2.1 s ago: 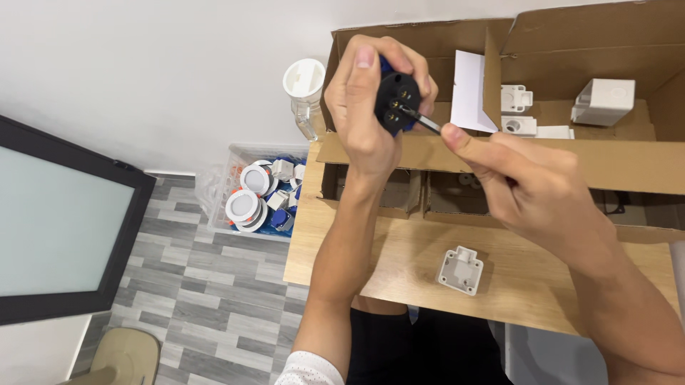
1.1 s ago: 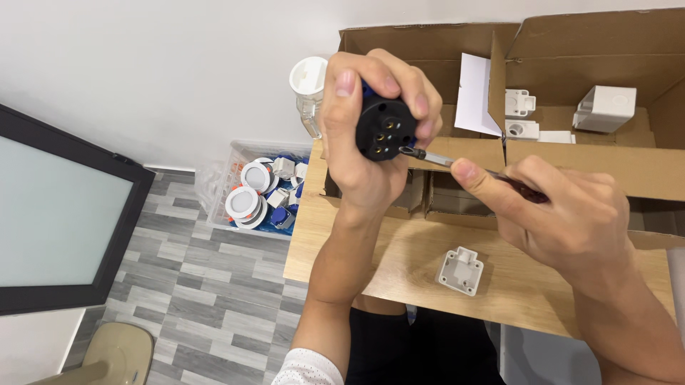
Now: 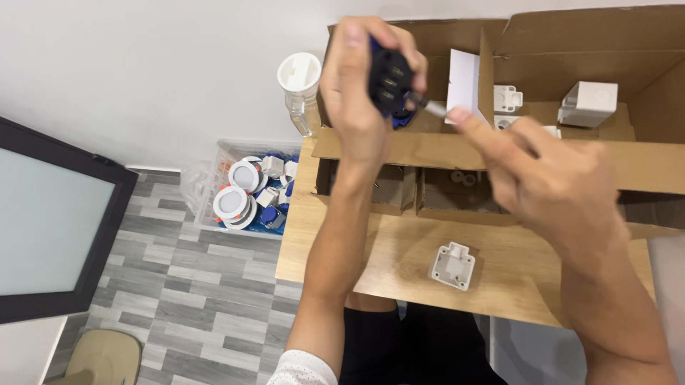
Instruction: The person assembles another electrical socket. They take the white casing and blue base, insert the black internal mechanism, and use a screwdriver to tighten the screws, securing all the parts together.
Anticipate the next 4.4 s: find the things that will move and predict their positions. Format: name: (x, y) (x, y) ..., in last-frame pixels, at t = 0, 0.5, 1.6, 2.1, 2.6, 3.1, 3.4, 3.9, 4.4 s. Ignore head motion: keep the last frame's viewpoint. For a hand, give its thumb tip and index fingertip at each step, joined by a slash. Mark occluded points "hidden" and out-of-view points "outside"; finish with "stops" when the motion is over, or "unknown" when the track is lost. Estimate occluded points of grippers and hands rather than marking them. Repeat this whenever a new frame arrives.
blue socket base with flip lid and black mechanism: (390, 81) (380, 82) (505, 71) (528, 90) (515, 104) (509, 110) (513, 121) (507, 122) (512, 128)
orange-handled screwdriver: (476, 128) (584, 111) (667, 117) (602, 115) (579, 135) (615, 138) (668, 110) (563, 173) (563, 192)
left hand: (355, 36)/(391, 48) (359, 94)/(391, 50) (477, 88)/(511, 31) (513, 73)/(561, 41) (486, 74)/(542, 64) (474, 64)/(536, 83) (488, 72)/(571, 64) (470, 72)/(557, 68) (494, 128)/(547, 65)
right hand: (489, 129)/(460, 114) (591, 107)/(577, 85) (598, 99)/(628, 59) (510, 127)/(562, 75) (502, 123)/(545, 99) (536, 153)/(556, 100) (618, 117)/(578, 111) (518, 184)/(535, 112) (500, 162)/(540, 123)

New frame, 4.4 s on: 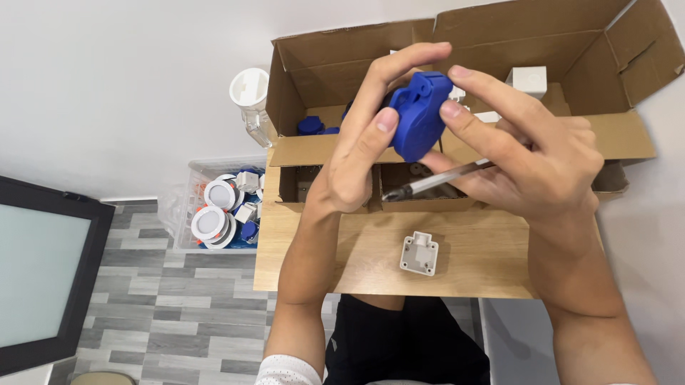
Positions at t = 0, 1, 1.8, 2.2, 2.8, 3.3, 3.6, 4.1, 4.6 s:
blue socket base with flip lid and black mechanism: (418, 114) (427, 121) (426, 102) (418, 96) (345, 81) (336, 97) (336, 102) hidden hidden
orange-handled screwdriver: (476, 167) (513, 134) (508, 120) (502, 126) (444, 219) (427, 234) (427, 232) (472, 154) (524, 143)
white square socket casing: (420, 255) (420, 255) (420, 255) (420, 255) (420, 255) (414, 257) (416, 256) (430, 162) (439, 125)
left hand: (389, 116)/(435, 55) (430, 138)/(437, 88) (427, 128)/(428, 70) (431, 128)/(424, 56) (364, 99)/(357, 51) (343, 118)/(345, 82) (339, 121)/(342, 85) (382, 83)/(386, 64) (433, 138)/(442, 69)
right hand: (421, 147)/(446, 107) (459, 125)/(467, 87) (450, 122)/(464, 65) (445, 112)/(457, 91) (409, 256)/(399, 222) (412, 291)/(420, 249) (425, 266)/(427, 253) (446, 198)/(430, 135) (439, 167)/(484, 82)

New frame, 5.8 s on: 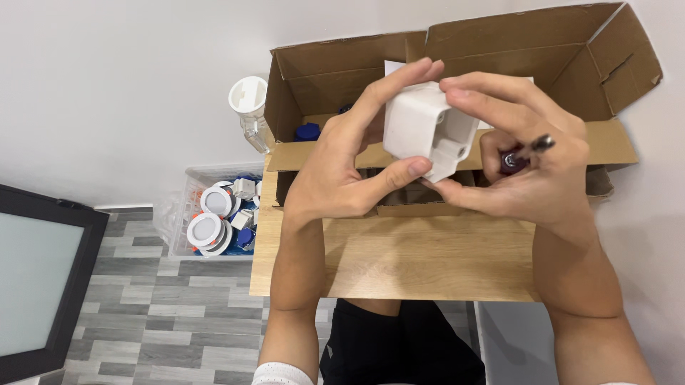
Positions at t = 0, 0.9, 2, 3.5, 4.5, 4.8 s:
orange-handled screwdriver: (520, 156) (513, 134) (536, 149) (498, 124) stops
white square socket casing: (430, 130) (419, 140) (420, 130) (456, 122) stops
left hand: (428, 158)/(424, 65) (421, 177)/(413, 132) (429, 166)/(420, 93) (449, 140)/(454, 110) stops
right hand: (428, 162)/(453, 99) (478, 146)/(450, 90) (439, 153)/(468, 129) (446, 139)/(459, 98) stops

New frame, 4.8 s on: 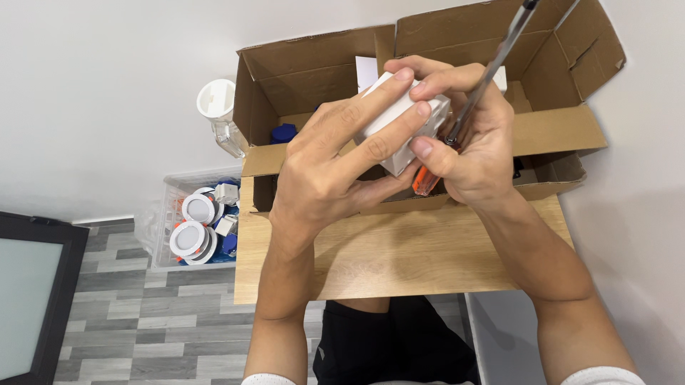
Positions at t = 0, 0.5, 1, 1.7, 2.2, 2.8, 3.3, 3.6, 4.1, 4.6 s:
orange-handled screwdriver: (464, 120) (464, 118) (463, 118) (465, 118) (463, 118) (463, 117) (479, 116) stops
left hand: (423, 137)/(421, 112) (424, 138)/(420, 111) (424, 142)/(419, 112) (421, 139)/(420, 112) (424, 142)/(420, 114) (420, 139)/(419, 112) (419, 147)/(412, 113) stops
right hand: (414, 141)/(422, 97) (414, 138)/(422, 99) (412, 137)/(420, 99) (409, 141)/(420, 99) (410, 141)/(419, 99) (411, 142)/(419, 99) (429, 135)/(416, 101) (424, 127)/(414, 108) (424, 125)/(413, 105) (413, 146)/(414, 102)

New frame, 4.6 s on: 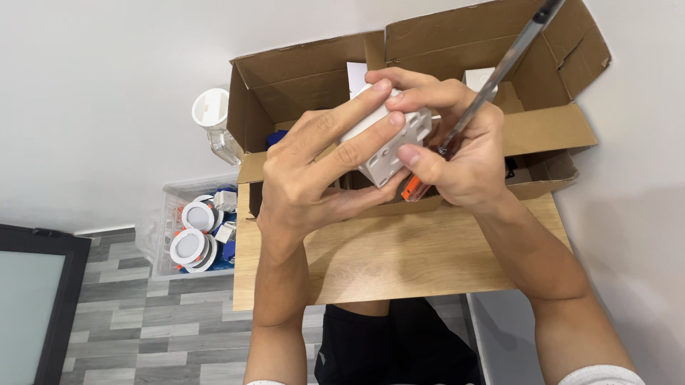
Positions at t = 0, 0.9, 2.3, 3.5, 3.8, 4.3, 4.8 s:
orange-handled screwdriver: (462, 122) (456, 122) (451, 123) (543, 64) (555, 63) (522, 80) (400, 263)
white square socket casing: (386, 134) (385, 132) (384, 131) (518, 71) (507, 88) stops
left hand: (406, 149)/(398, 119) (404, 150)/(401, 122) (404, 150)/(400, 117) (387, 133)/(370, 97) (389, 138)/(376, 107) (331, 183)/(299, 146) (135, 226)/(124, 217)
right hand: (399, 149)/(398, 106) (391, 151)/(399, 107) (390, 152)/(397, 104) (513, 93)/(514, 55) (547, 66)/(523, 61) (464, 93)/(494, 75) (399, 263)/(371, 261)

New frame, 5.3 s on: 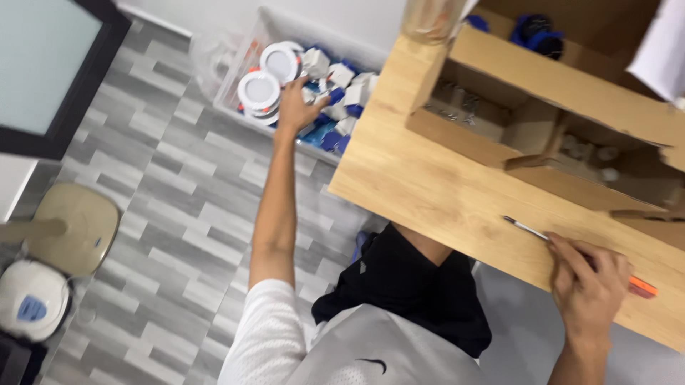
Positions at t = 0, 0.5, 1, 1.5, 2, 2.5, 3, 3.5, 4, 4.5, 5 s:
orange-handled screwdriver: (578, 252) (594, 258) (596, 255) (602, 260) (611, 267) stops
assembled white socket with blue lid: (334, 103) (353, 105) (343, 93) (323, 97) (430, 190) (516, 261) (525, 253) (524, 252) (522, 252) (525, 251) (518, 247)
left hand: (330, 98)/(309, 77) (357, 110)/(354, 83) (354, 106)/(350, 85) (330, 106)/(308, 76) (426, 207)/(426, 157) (505, 287)/(508, 233) (520, 255)/(543, 245) (533, 274)/(534, 234) (522, 264)/(531, 234) (523, 257)/(533, 240) (519, 255)/(526, 232)
right hand: (560, 239)/(553, 237) (576, 237)/(570, 237) (578, 238)/(572, 234) (583, 242)/(579, 239) (588, 247)/(591, 247) (498, 280)/(540, 243) (502, 262)/(542, 235) (500, 263)/(540, 236) (500, 263)/(541, 236) (502, 259)/(544, 236) (497, 255)/(537, 232)

